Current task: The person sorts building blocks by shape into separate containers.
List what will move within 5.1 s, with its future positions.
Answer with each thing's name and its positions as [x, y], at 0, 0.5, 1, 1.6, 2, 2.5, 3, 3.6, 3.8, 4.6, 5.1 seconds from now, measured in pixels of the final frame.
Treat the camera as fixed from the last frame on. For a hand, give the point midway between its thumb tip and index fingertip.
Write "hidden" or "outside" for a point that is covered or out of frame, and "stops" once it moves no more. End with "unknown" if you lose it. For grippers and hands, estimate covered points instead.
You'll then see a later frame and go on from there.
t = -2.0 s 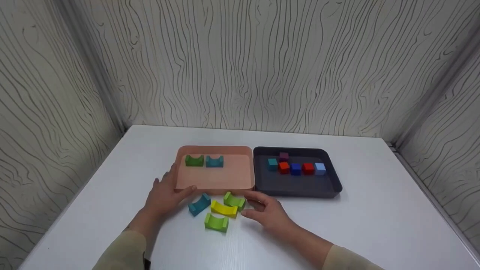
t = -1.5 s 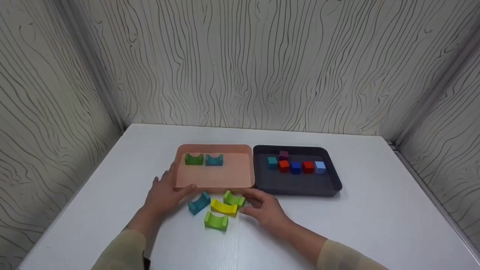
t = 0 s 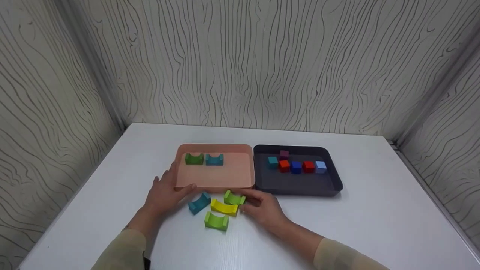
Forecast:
lime green arch block: [235, 200] [235, 199] [235, 200] [235, 199] [235, 199] [236, 197] [237, 189] [231, 176] [228, 171] [216, 161] [203, 161]
right hand: [243, 204] [244, 204] [245, 205] [244, 204] [246, 203] [249, 200] [249, 192] [244, 180] [242, 175] [229, 165] [216, 165]

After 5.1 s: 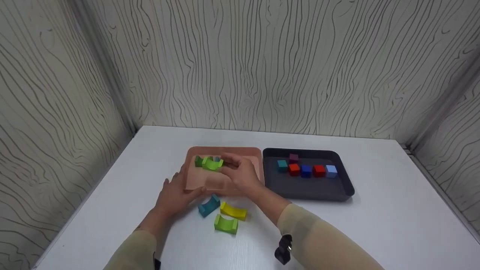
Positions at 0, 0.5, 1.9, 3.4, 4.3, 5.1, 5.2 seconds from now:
lime green arch block: [212, 164] [207, 165] [201, 172] [198, 176] stops
right hand: [226, 168] [220, 168] [214, 173] [210, 176] [212, 165] [227, 163] [229, 164]

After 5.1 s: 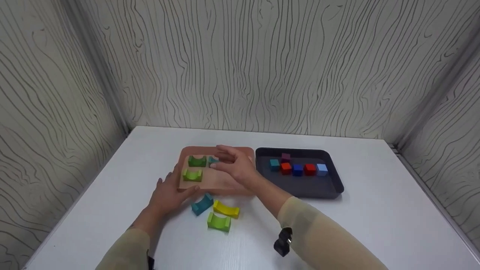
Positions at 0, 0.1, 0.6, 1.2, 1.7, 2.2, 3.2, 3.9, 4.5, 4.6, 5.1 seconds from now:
right hand: [220, 162] [222, 163] [232, 171] [243, 186] [245, 205] [244, 210] stops

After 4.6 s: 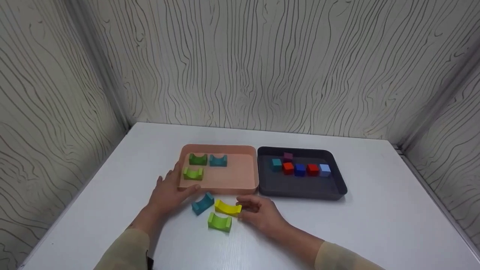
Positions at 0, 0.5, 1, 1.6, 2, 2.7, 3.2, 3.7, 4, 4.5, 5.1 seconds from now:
yellow arch block: [228, 208] [229, 209] [232, 202] [233, 189] [229, 175] [220, 163] [222, 162] [219, 165] [218, 167] [217, 172] [216, 173]
right hand: [243, 213] [243, 212] [247, 205] [249, 192] [245, 179] [236, 168] [238, 166] [234, 167] [234, 169] [232, 174] [230, 176]

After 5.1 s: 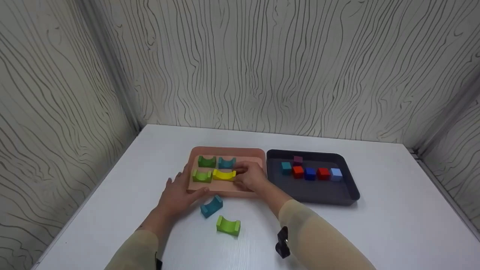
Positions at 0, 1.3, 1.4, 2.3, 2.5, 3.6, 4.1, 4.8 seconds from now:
right hand: [239, 179] [238, 180] [239, 178] [247, 172] [250, 182] [246, 224] [245, 229] [243, 230]

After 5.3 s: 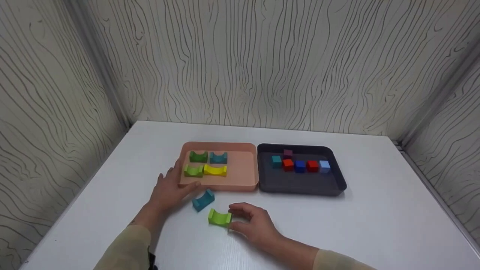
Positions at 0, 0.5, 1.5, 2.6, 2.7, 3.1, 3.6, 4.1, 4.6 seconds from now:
lime green arch block: [220, 218] [221, 218] [223, 217] [231, 191] [231, 186] [233, 166] [233, 156] [235, 152] [235, 151]
right hand: [234, 222] [235, 220] [237, 217] [245, 192] [245, 188] [248, 169] [246, 158] [247, 153] [248, 153]

